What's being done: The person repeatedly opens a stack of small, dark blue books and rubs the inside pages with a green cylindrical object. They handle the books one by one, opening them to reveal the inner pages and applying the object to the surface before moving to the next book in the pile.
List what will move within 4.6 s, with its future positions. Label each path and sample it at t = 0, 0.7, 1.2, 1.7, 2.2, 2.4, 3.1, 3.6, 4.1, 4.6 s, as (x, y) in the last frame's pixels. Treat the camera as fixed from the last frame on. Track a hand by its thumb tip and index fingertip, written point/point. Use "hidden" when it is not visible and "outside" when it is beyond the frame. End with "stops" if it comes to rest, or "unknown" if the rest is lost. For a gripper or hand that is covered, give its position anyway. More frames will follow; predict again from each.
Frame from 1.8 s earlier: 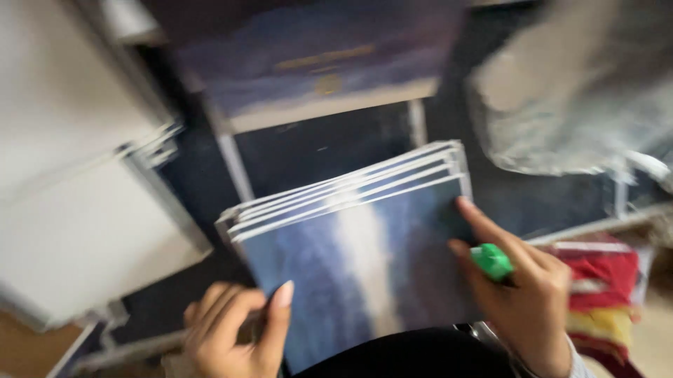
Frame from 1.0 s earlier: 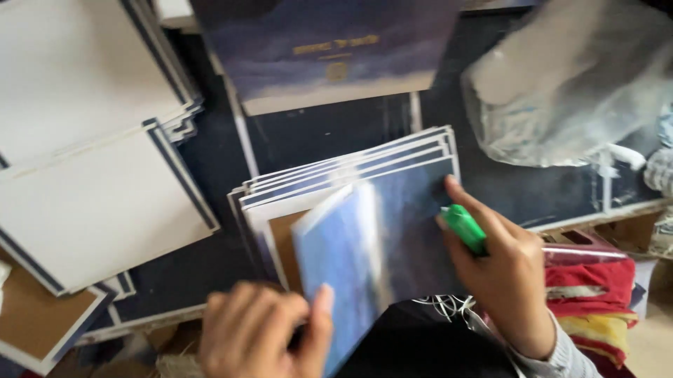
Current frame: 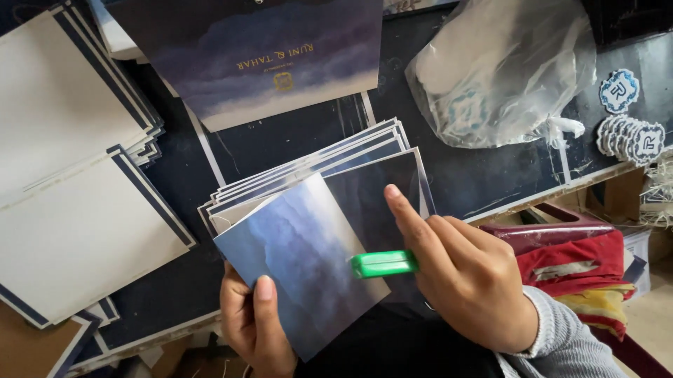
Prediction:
green utility knife: (384, 264) (403, 347) (477, 294) (470, 265) (463, 304) (464, 316) (419, 236) (418, 234) (416, 230) (428, 224)
blue gatefold invitation card: (331, 257) (300, 265) (328, 292) (351, 279) (325, 289) (332, 279) (328, 261) (330, 259) (328, 254) (329, 253)
left hand: (265, 285)/(276, 288) (253, 281)/(265, 297) (270, 279)/(258, 250) (269, 320)/(260, 336) (246, 328)/(242, 304) (254, 317)/(253, 309) (248, 308)/(250, 342) (246, 302)/(239, 325) (249, 287)/(244, 307) (245, 283)/(241, 312)
right hand: (413, 215)/(393, 187) (358, 288)/(348, 264) (394, 323)/(384, 274) (440, 246)/(443, 201) (419, 267)/(426, 235) (421, 279)/(434, 244) (405, 226)/(403, 181) (404, 222)/(402, 180) (402, 223)/(397, 183) (407, 213)/(403, 184)

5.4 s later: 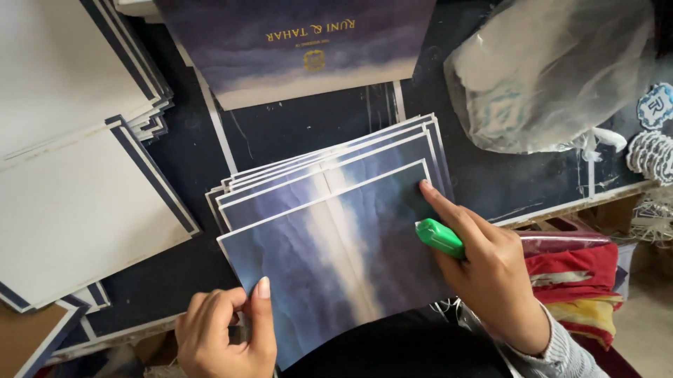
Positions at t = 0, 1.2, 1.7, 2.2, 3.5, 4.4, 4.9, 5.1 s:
green utility knife: (441, 237) (500, 215) (487, 215) (404, 116) (434, 265) (410, 202) (268, 244) (351, 151)
blue gatefold invitation card: (347, 260) (338, 232) (339, 228) (344, 244) (338, 257) (324, 258) (345, 220) (331, 234)
left hand: (261, 278)/(255, 310) (289, 273)/(236, 269) (288, 273)/(236, 269) (292, 275)/(232, 295) (378, 347)/(393, 269) (268, 312)/(222, 311) (262, 305)/(254, 300) (250, 312)/(234, 309)
right hand: (441, 237)/(427, 189) (446, 254)/(462, 250) (478, 263)/(497, 218) (429, 123)/(413, 114) (446, 287)/(442, 249) (427, 243)/(450, 197) (299, 276)/(276, 240) (373, 191)/(364, 154)

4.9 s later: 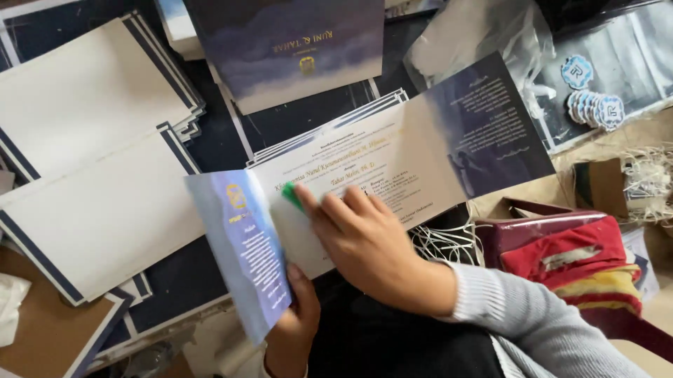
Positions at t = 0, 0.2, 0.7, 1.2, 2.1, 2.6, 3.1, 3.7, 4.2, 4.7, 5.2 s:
green utility knife: (293, 195) (347, 110) (431, 161) (425, 171) (491, 208) (383, 224) (414, 222) (338, 345) (392, 319) (579, 220) (483, 237)
blue gatefold invitation card: (352, 184) (343, 192) (354, 188) (359, 190) (364, 171) hidden hidden hidden hidden hidden hidden
blue gatefold invitation card: (105, 212) (105, 212) (105, 212) (105, 212) (105, 212) (105, 212) (81, 237) (295, 156) (401, 174) (316, 246) outside
invitation cover board with brown back: (292, 47) (292, 47) (292, 47) (292, 47) (374, 53) (345, 168) (366, 179) stops
thin white tape backing strip: hidden hidden hidden hidden hidden hidden hidden hidden hidden (476, 156) (422, 218)
left hand: (292, 274)/(285, 265) (283, 271)/(269, 271) (286, 268)/(269, 266) (321, 215)/(298, 208) (305, 77)/(279, 114) (297, 254)/(269, 213) (24, 296)/(25, 323) (238, 281)/(232, 272) (372, 260)/(362, 214) (247, 269)/(262, 260) outside
right hand: (322, 224)/(300, 189) (370, 142)/(357, 108) (464, 184)/(435, 156) (417, 177)/(407, 170) (475, 204)/(444, 185) (380, 221)/(363, 193) (385, 207)/(380, 181) (326, 295)/(332, 271) (390, 269)/(381, 264) (569, 205)/(574, 213) (515, 208)/(501, 223)

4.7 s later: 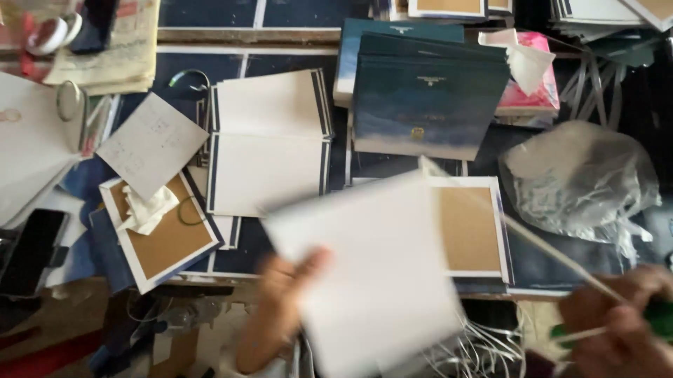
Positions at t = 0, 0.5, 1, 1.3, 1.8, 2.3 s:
green utility knife: (620, 331) (531, 354) (566, 279) (592, 224) outside hidden
blue gatefold invitation card: (368, 273) (118, 151) (387, 176) (394, 175) (565, 179) (624, 277)
thin white tape backing strip: (536, 242) (471, 305) hidden hidden hidden hidden
left hand: (321, 253)/(329, 256) (66, 190)/(57, 176) (407, 280)/(420, 252) (395, 258)/(413, 239) (315, 175)/(308, 157) (438, 270)/(439, 228)
right hand: (612, 310)/(618, 325) (577, 339)/(556, 348) (524, 221)/(514, 206) (516, 225)/(555, 195) outside outside

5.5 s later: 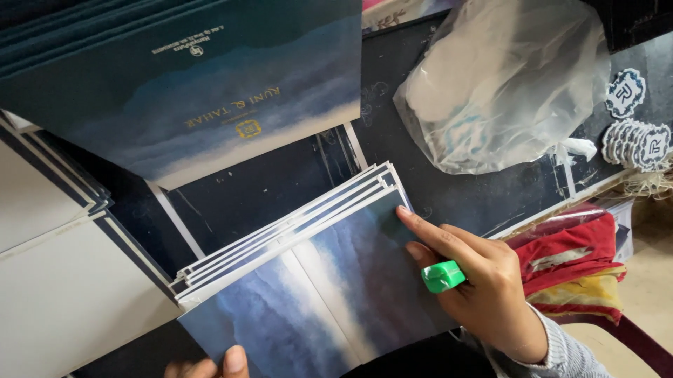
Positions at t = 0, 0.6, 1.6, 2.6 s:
green utility knife: (443, 276) (442, 265) (447, 247) (419, 222)
blue gatefold invitation card: (321, 294) (317, 299) (320, 298) (333, 282)
left hand: (235, 354)/(227, 367) (235, 333)/(228, 353) (227, 328)/(225, 367) (285, 325)/(231, 349)
right hand: (414, 247)/(404, 213) (410, 245)/(399, 213) (412, 229)/(405, 205) (418, 236)/(396, 189)

